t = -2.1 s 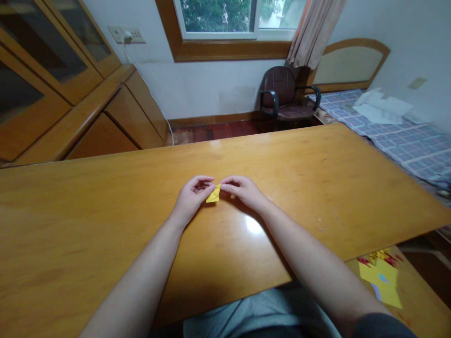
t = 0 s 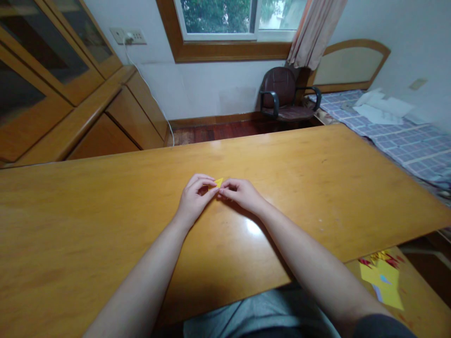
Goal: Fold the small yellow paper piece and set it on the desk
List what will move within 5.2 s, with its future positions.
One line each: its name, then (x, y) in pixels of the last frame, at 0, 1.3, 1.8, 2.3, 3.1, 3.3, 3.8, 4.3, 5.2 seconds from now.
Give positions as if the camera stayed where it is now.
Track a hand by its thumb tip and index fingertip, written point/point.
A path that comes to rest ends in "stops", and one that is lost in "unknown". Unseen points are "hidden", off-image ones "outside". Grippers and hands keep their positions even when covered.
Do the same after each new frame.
small folded yellow paper: (218, 184) (217, 191) (218, 191) (219, 195) (216, 192) stops
right hand: (219, 192)/(219, 194) (221, 188)/(222, 190) (221, 187)/(220, 186) (222, 187)/(219, 187) (223, 185)/(221, 187) (223, 185)/(222, 186) (223, 184)/(222, 186) (223, 187)/(221, 189) (223, 188)/(222, 190)

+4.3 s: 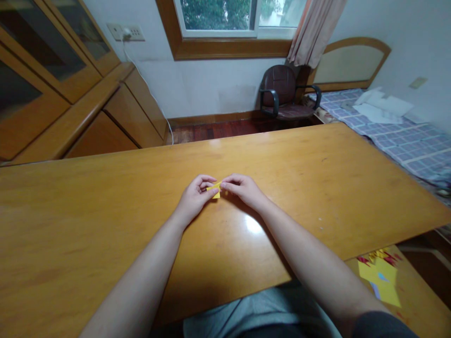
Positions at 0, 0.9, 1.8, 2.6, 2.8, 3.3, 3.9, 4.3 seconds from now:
right hand: (222, 186)/(220, 188) (222, 187)/(221, 189) (223, 182)/(224, 190) (227, 176)/(228, 184) (228, 176)/(229, 183) (221, 183)/(221, 184) (222, 182)/(222, 186) (225, 179)/(222, 185)

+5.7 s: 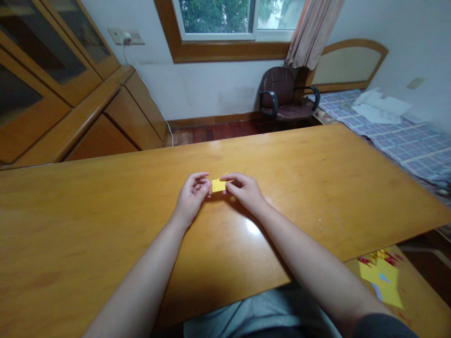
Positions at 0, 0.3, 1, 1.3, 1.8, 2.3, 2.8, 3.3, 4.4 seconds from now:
left hand: (210, 184)/(208, 177) (215, 189)/(210, 175) (213, 187)/(208, 175) (216, 189)/(210, 176) (217, 191)/(214, 180) stops

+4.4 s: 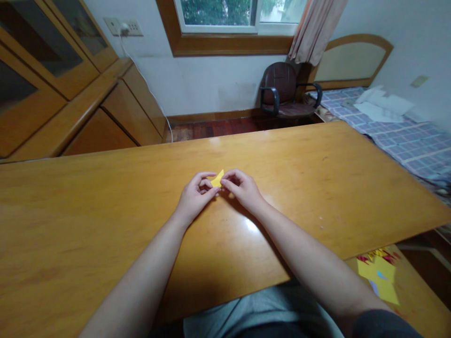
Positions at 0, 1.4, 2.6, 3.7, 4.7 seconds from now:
right hand: (222, 182)/(223, 182) (221, 183)/(226, 179) (221, 183)/(227, 171) stops

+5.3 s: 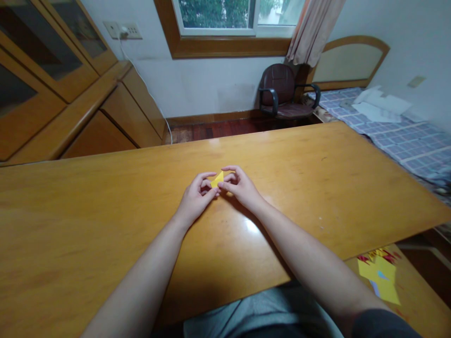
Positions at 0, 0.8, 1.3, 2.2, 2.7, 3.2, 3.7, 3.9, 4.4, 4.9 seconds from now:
left hand: (219, 189)/(216, 176) (218, 187)/(214, 176) (216, 190)/(213, 174) (217, 187)/(212, 174) (211, 184)/(207, 173) (218, 185)/(214, 188) (219, 187)/(215, 191) (216, 185)/(214, 189) (213, 184)/(211, 186) (213, 184)/(213, 184)

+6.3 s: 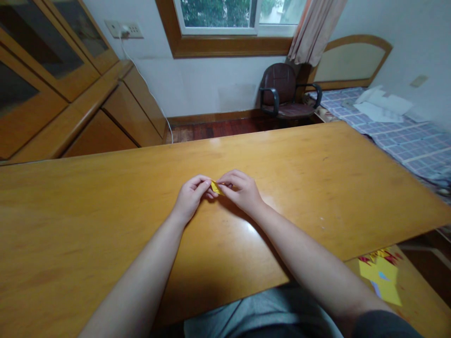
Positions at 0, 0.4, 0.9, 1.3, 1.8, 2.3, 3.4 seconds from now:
small folded yellow paper: (215, 187) (215, 188) (218, 185) (219, 186) (218, 183) (220, 179) (220, 177)
left hand: (212, 182)/(212, 185) (213, 182)/(212, 186) (216, 183)/(215, 186) (216, 184)/(214, 186) (214, 182)/(211, 184) (217, 185)/(214, 188) (219, 187)/(216, 190)
right hand: (220, 185)/(217, 186) (219, 188)/(214, 188) (217, 186)/(217, 185) (218, 186)/(219, 184) (218, 187)/(221, 175) (223, 181)/(225, 170) (220, 184)/(223, 171)

